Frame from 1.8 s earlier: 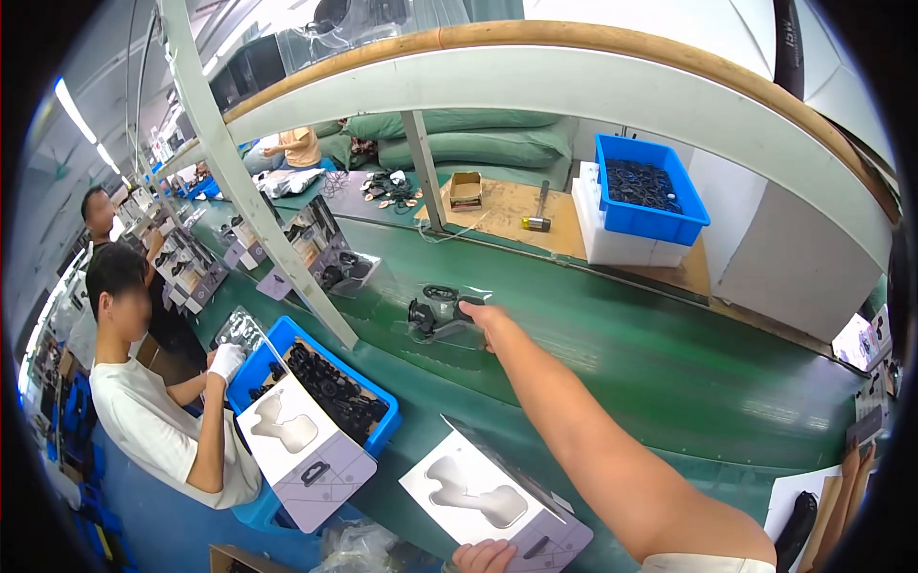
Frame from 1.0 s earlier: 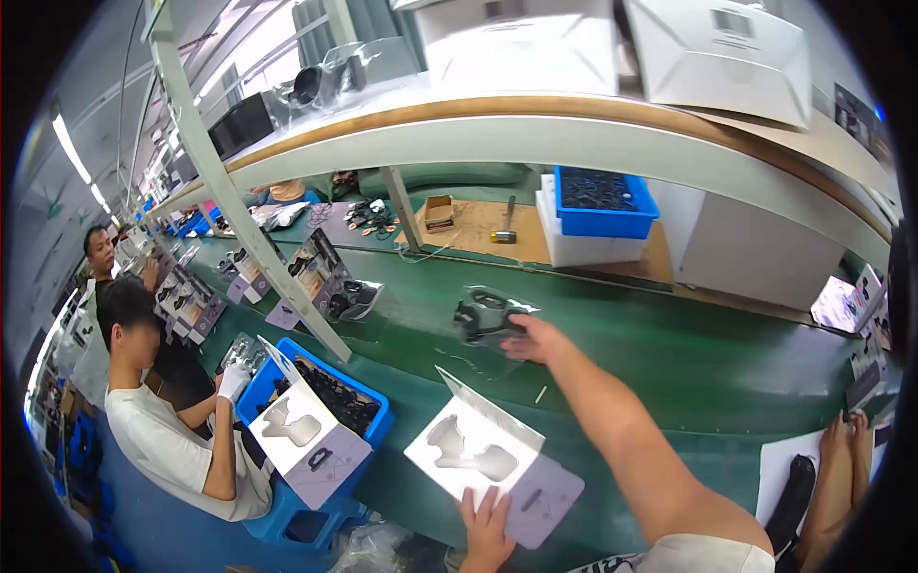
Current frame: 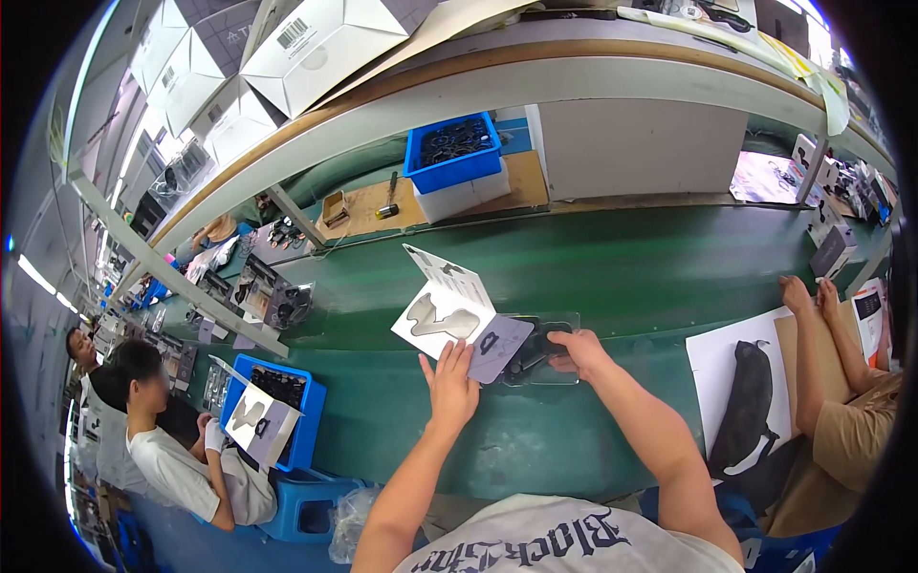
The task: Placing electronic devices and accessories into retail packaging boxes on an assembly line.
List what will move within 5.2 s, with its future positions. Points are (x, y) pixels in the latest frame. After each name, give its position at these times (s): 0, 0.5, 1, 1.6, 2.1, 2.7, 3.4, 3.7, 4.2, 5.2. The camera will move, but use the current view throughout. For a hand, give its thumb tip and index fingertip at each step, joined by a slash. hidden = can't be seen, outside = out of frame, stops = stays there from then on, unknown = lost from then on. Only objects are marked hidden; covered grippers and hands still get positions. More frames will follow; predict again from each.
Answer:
white and purple retail box: (456, 318) (473, 341) (462, 404) (507, 401) (520, 402) (622, 239) (813, 319) stops
black device in clear tray: (539, 351) (586, 356) (591, 377) (520, 404) (529, 407) (620, 237) (663, 235) (663, 235) (663, 235) hidden
white and purple retail box: (258, 291) (258, 291) (258, 291) (258, 291) (258, 291) (258, 291) (296, 305) (301, 255) (406, 419) (380, 405)
black device in clear tray: (291, 305) (291, 305) (291, 305) (291, 305) (291, 305) (291, 305) (291, 305) (291, 305) (291, 305) (445, 293)
left hand: (470, 376)/(469, 346) (532, 391)/(521, 369) (422, 413)/(418, 410) (456, 415)/(449, 409) (464, 418)/(457, 415) (395, 441)/(377, 432) (412, 460)/(401, 452) (401, 453)/(392, 447) (424, 482)/(407, 459) (434, 461)/(418, 427)
right hand: (552, 337)/(552, 346) (567, 345)/(561, 346) (568, 381)/(563, 376) (569, 381)/(550, 378) (596, 359)/(575, 367) (656, 288)/(645, 292) (279, 285)/(273, 274) (317, 226)/(309, 224) (451, 387)/(429, 379) (446, 283)/(452, 291)

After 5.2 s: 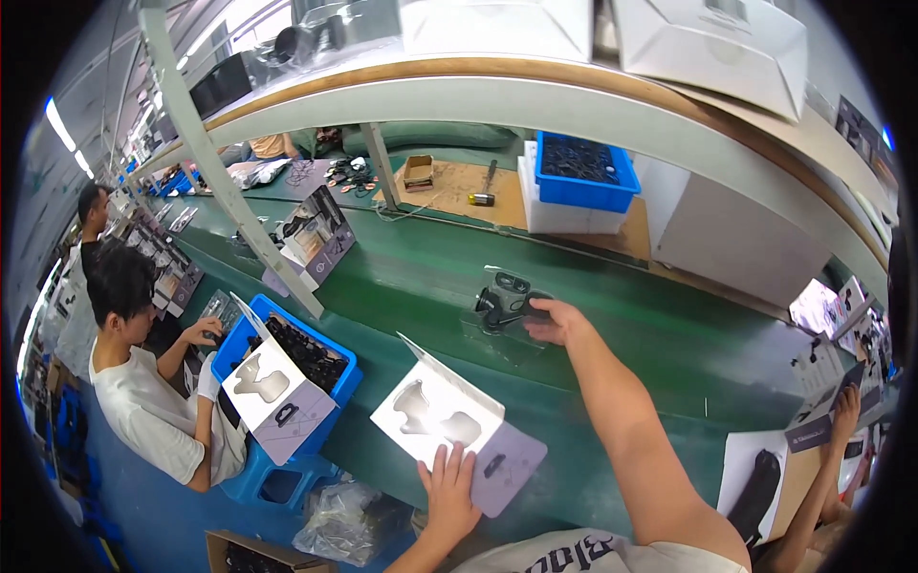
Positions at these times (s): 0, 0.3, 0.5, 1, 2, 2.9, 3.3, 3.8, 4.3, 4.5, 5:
white and purple retail box: (452, 427) (457, 372) (463, 363) (493, 386) (561, 429) (701, 319) (729, 332) stops
black device in clear tray: (509, 305) (585, 343) (575, 402) (562, 416) (556, 441) (693, 320) (735, 334) stops
white and purple retail box: (313, 241) (313, 241) (313, 241) (313, 241) (313, 241) (313, 241) (384, 260) (520, 416) (511, 438) (513, 443) (499, 446)
left hand: (477, 493)/(475, 455) (480, 439)/(480, 406) (488, 419)/(483, 395) (527, 437)/(526, 418) (509, 449)/(490, 424) (442, 390)/(413, 379) (376, 263)/(354, 264) (565, 474)/(563, 418) (521, 509)/(495, 469) (527, 513)/(502, 479) (513, 503)/(496, 473)
right hand: (533, 302)/(531, 311) (599, 337)/(593, 344) (593, 388)/(587, 392) (561, 401)/(558, 405) (611, 420)/(594, 414) (735, 377)/(723, 373) (655, 434)/(651, 436) (548, 440)/(566, 393) (560, 440)/(561, 432) (559, 448)/(554, 431) (562, 446)/(552, 427)

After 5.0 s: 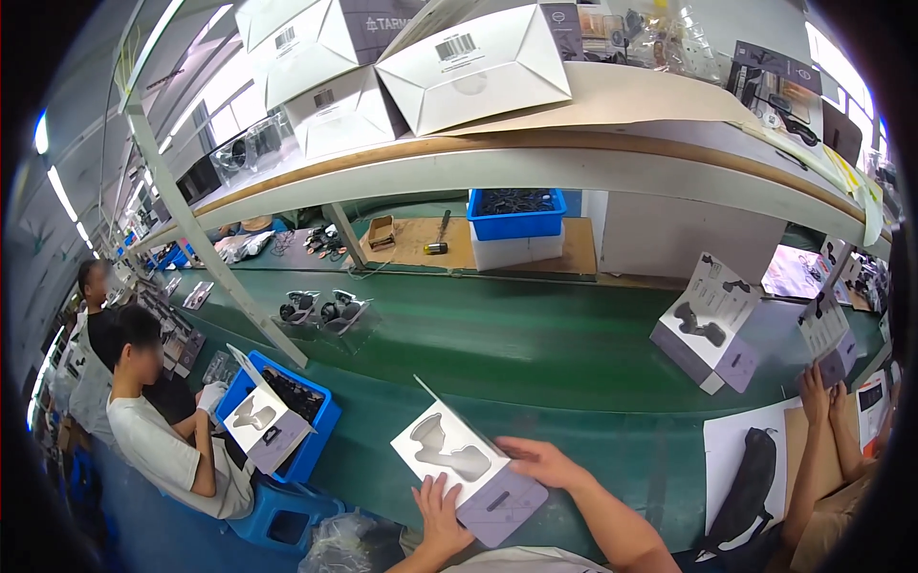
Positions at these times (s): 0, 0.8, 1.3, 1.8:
left hand: (483, 514)/(460, 485) (475, 498)/(442, 478) unknown
right hand: (516, 455)/(507, 438) (538, 448)/(535, 451) (537, 449)/(535, 451) unknown

